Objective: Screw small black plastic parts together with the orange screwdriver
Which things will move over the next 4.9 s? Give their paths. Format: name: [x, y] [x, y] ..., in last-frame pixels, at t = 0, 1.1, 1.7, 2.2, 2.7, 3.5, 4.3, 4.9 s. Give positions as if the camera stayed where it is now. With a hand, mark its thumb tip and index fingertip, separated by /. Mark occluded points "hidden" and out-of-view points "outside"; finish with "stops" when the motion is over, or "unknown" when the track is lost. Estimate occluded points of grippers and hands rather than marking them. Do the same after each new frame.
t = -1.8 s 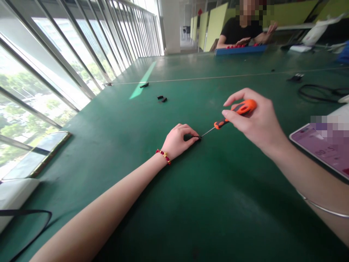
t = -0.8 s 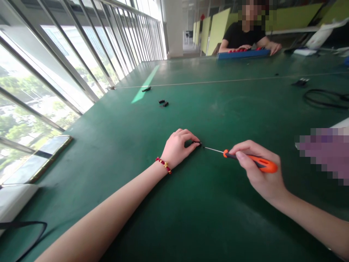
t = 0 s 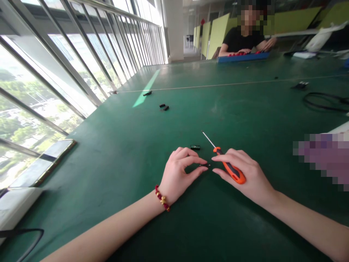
orange and black screwdriver: [226, 162] [224, 168] [228, 163] [225, 165] [223, 164] [219, 168] stops
small black plastic housing: [195, 148] [195, 148] [196, 147] [94, 146] [90, 155] [90, 154] [90, 153] [93, 151]
thin black plastic piece: [204, 165] [205, 171] [196, 152] hidden hidden hidden hidden hidden
left hand: [208, 167]/[208, 164] [204, 172]/[205, 171] [195, 153]/[196, 153] [100, 151]/[96, 150] [89, 156]/[84, 154] [90, 156]/[85, 155] [90, 156]/[85, 155] [99, 154]/[95, 152]
right hand: [216, 169]/[213, 162] [218, 172]/[214, 169] [223, 166]/[218, 166] [220, 168]/[215, 169] [219, 169]/[214, 169] [215, 174]/[210, 173] stops

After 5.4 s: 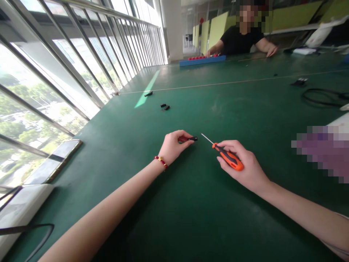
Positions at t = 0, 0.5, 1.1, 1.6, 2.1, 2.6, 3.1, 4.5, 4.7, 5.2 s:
orange and black screwdriver: [224, 153] [227, 155] [230, 155] [230, 154] [231, 156] [234, 153] [235, 154] [232, 153] [232, 146] [232, 153]
left hand: [194, 142]/[192, 141] [199, 139]/[199, 138] [200, 140]/[200, 138] stops
right hand: [219, 160]/[218, 149] [224, 160]/[218, 154] [226, 159]/[222, 153] [226, 159]/[223, 152] [225, 158]/[224, 152] [228, 152]/[235, 139] [228, 152]/[231, 145] [225, 154]/[231, 141] stops

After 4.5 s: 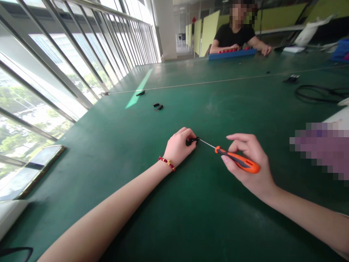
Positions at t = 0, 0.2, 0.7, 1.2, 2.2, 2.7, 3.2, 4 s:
orange and black screwdriver: [230, 156] [230, 148] [231, 155] [231, 150] [231, 148] [231, 149] [228, 152] [202, 173]
left hand: [194, 142]/[195, 142] [194, 142]/[195, 142] [194, 142]/[196, 142] [194, 142]/[196, 142] [194, 142]/[196, 142] [194, 142]/[196, 142] [194, 142]/[196, 142] [193, 136]/[192, 127]
right hand: [223, 156]/[229, 142] [225, 155]/[232, 143] [224, 155]/[231, 141] [225, 154]/[230, 145] [226, 154]/[238, 144] [225, 153]/[234, 143] [221, 155]/[224, 149] [206, 210]/[197, 156]

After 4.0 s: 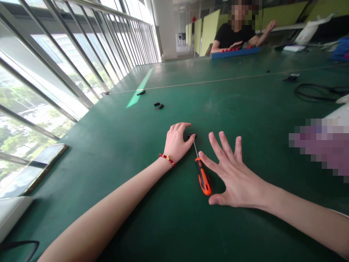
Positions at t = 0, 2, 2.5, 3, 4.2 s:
left hand: [193, 134]/[192, 126] [187, 111]/[196, 108] [187, 108]/[198, 104] [188, 116]/[194, 115] [194, 137]/[195, 135]

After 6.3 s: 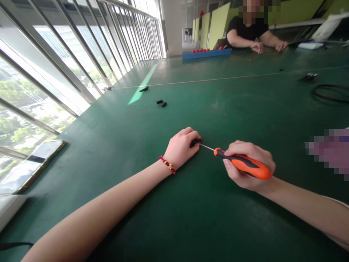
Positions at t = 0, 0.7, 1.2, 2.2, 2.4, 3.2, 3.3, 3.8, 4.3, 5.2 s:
right hand: [224, 160]/[227, 158] [224, 160]/[227, 158] [223, 160]/[227, 154] [220, 159]/[224, 149] [221, 157]/[224, 151] [221, 160]/[224, 155] [222, 161]/[232, 147] [222, 160]/[222, 162] [225, 148]/[227, 152] [221, 149]/[223, 147]

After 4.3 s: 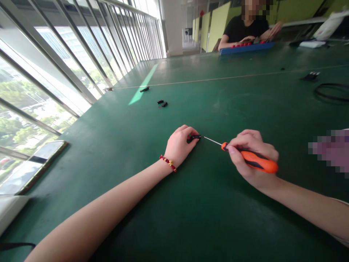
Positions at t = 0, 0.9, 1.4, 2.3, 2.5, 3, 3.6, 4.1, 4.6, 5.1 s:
orange and black screwdriver: [240, 154] [238, 154] [234, 148] [236, 156] [236, 147] [227, 143] [224, 144] [223, 144] stops
small black plastic housing: [195, 138] [195, 138] [195, 140] [196, 139] [196, 138] [196, 138] [207, 145] [206, 144] [201, 146] [196, 145]
left hand: [196, 139]/[198, 137] [198, 140]/[199, 140] [197, 141]/[198, 141] [198, 140]/[199, 140] [198, 139]/[200, 138] [198, 137]/[200, 138] [212, 146]/[211, 144] [212, 145]/[210, 143] [208, 145]/[207, 144] [201, 146]/[201, 146]
right hand: [228, 148]/[230, 152] [223, 149]/[225, 147] [227, 150]/[234, 135] [225, 153]/[225, 145] [226, 148]/[225, 144] [217, 145]/[216, 141] [216, 147]/[212, 143] stops

